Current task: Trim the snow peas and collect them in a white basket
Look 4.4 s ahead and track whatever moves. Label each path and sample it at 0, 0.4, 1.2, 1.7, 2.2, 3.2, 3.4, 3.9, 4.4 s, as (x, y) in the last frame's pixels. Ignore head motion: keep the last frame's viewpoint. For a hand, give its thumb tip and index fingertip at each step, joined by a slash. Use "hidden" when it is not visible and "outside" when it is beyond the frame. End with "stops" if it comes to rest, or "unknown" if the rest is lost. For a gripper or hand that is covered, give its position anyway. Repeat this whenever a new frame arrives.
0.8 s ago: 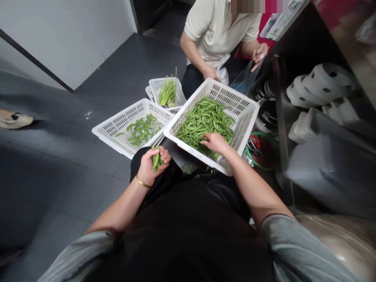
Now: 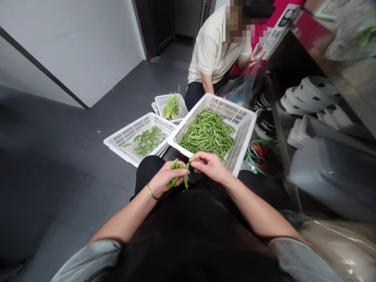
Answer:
bunch of snow peas: (173, 174) (175, 174) (168, 163) (166, 164) (165, 164) (173, 169) (162, 158) (182, 181) (157, 158)
snow pea pod: (186, 176) (186, 178) (181, 163) (171, 152) hidden hidden hidden hidden hidden
snow pea pod: hidden hidden hidden hidden hidden (183, 167) (176, 161) (185, 181) hidden
left hand: (189, 170)/(186, 172) (189, 173)/(188, 175) (180, 159)/(176, 161) (169, 155)/(170, 155) (172, 158)/(172, 159) (180, 158)/(178, 161) (171, 153)/(168, 155) (184, 186)/(181, 183) (161, 149)/(160, 154)
right hand: (191, 164)/(192, 164) (192, 167)/(193, 168) (189, 172)/(188, 170) (187, 170)/(184, 169) (196, 144)/(198, 145) (196, 158)/(195, 163) (203, 159)/(203, 160) (190, 180)/(196, 185) (195, 174)/(196, 173)

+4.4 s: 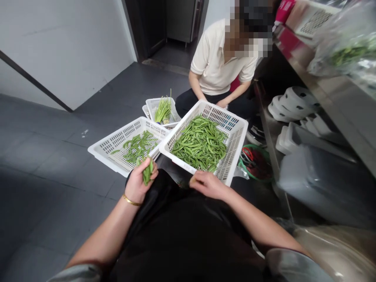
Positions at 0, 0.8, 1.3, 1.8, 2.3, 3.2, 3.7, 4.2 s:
snow pea pod: hidden hidden (176, 180) (180, 196) (174, 201) (155, 169) (176, 168) (169, 189)
right hand: (189, 186)/(190, 185) (213, 160)/(210, 159) (186, 188)/(184, 186) (201, 185)/(200, 191) (185, 195)/(189, 197) (196, 157)/(199, 158) (203, 155)/(204, 155) (187, 179)/(187, 178)

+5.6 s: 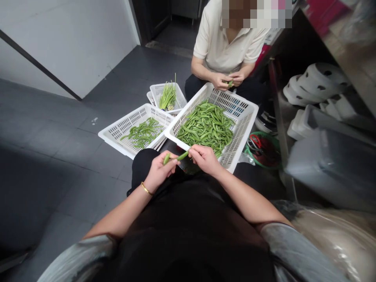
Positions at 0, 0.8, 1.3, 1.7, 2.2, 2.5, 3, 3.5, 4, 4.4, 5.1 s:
bunch of snow peas: hidden (160, 156) (172, 153) (173, 162) (169, 169) (178, 172) (146, 152) (167, 156) (169, 161) (174, 163) (161, 160)
snow pea pod: hidden hidden (187, 152) (180, 169) (173, 169) (181, 172) hidden hidden hidden hidden hidden
left hand: (178, 160)/(177, 160) (167, 152)/(167, 145) (184, 153)/(181, 154) (184, 165)/(185, 167) (181, 166)/(182, 170) (189, 179)/(190, 178) (151, 145)/(154, 147) (178, 159)/(179, 160) (180, 158)/(182, 159) (185, 164)/(187, 166) (175, 160)/(174, 158)
right hand: (187, 152)/(189, 161) (200, 144)/(203, 143) (195, 158)/(196, 161) (189, 172)/(188, 176) (185, 167)/(187, 168) (188, 165)/(192, 175) (200, 167)/(201, 167) (200, 135)/(200, 137) (188, 164)/(188, 164) (190, 156)/(190, 159) (186, 156)/(188, 165)

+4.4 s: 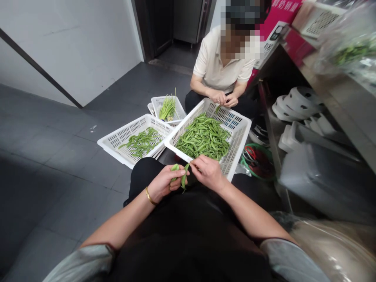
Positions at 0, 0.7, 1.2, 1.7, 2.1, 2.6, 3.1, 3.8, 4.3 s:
bunch of snow peas: (175, 172) (163, 169) (169, 171) (155, 164) (167, 169) (176, 173) (179, 182) (162, 163) (171, 170)
snow pea pod: (184, 176) (177, 167) hidden hidden hidden hidden hidden hidden hidden
snow pea pod: hidden hidden hidden hidden (207, 149) (187, 175) (185, 184) hidden hidden
left hand: (186, 173)/(187, 175) (176, 169)/(175, 167) (181, 173)/(176, 174) (159, 155)/(163, 156) (179, 161)/(179, 164) (190, 170)/(189, 171) (190, 181)/(191, 182) (166, 157)/(168, 155) (182, 164)/(183, 165)
right hand: (191, 166)/(190, 169) (187, 166)/(189, 174) (188, 175)/(189, 181) (198, 154)/(198, 153) (207, 147)/(206, 148) (190, 185)/(193, 184) (200, 174)/(195, 170) (202, 160)/(203, 160) (200, 150)/(200, 151)

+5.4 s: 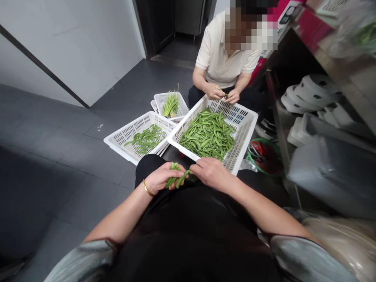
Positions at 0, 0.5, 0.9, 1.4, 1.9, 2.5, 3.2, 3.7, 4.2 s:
bunch of snow peas: (173, 175) (159, 158) (164, 160) (180, 168) (177, 169) (180, 174) (179, 181) (155, 156) (168, 164)
snow pea pod: (183, 178) (173, 158) hidden hidden hidden hidden hidden hidden hidden
snow pea pod: hidden hidden hidden (217, 154) (186, 173) (187, 183) (180, 190) (164, 155) hidden
left hand: (186, 174)/(187, 177) (170, 154)/(169, 155) (167, 151)/(170, 151) (191, 160)/(193, 160) (188, 165)/(185, 164) (191, 174)/(193, 170) (190, 186)/(188, 184) (162, 150)/(161, 151) (177, 159)/(174, 161)
right hand: (192, 173)/(193, 173) (198, 170)/(196, 174) (204, 151)/(206, 149) (215, 139)/(214, 140) (189, 183)/(195, 186) (191, 190)/(192, 193) (190, 182)/(195, 185) (196, 177)/(196, 178) (206, 152)/(209, 152)

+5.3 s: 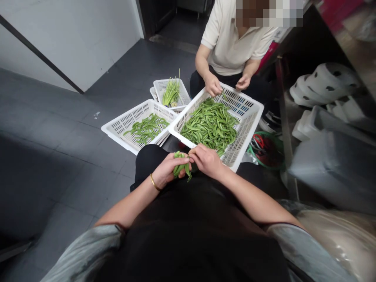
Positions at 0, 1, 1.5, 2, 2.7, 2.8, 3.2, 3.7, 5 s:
bunch of snow peas: (180, 165) (174, 162) (176, 156) (181, 153) (173, 156) (173, 156) (183, 166) (178, 170) hidden
snow pea pod: (188, 168) (188, 155) (190, 162) hidden hidden hidden hidden hidden hidden
snow pea pod: hidden hidden hidden hidden (217, 139) (218, 141) (189, 170) (184, 172) hidden
left hand: (191, 161)/(192, 162) (187, 161)/(185, 159) (188, 162)/(188, 156) (193, 157)/(188, 154) (183, 151)/(180, 152) (185, 151)/(181, 153) (195, 164)/(192, 162) (189, 169)/(191, 168) (146, 119)/(144, 117)
right hand: (191, 154)/(191, 158) (196, 150)/(196, 158) (191, 158)/(193, 165) (193, 153)/(193, 161) (217, 135)/(218, 137) (217, 137)/(217, 139) (193, 180)/(193, 184) (201, 164)/(198, 156) (210, 136)/(212, 135)

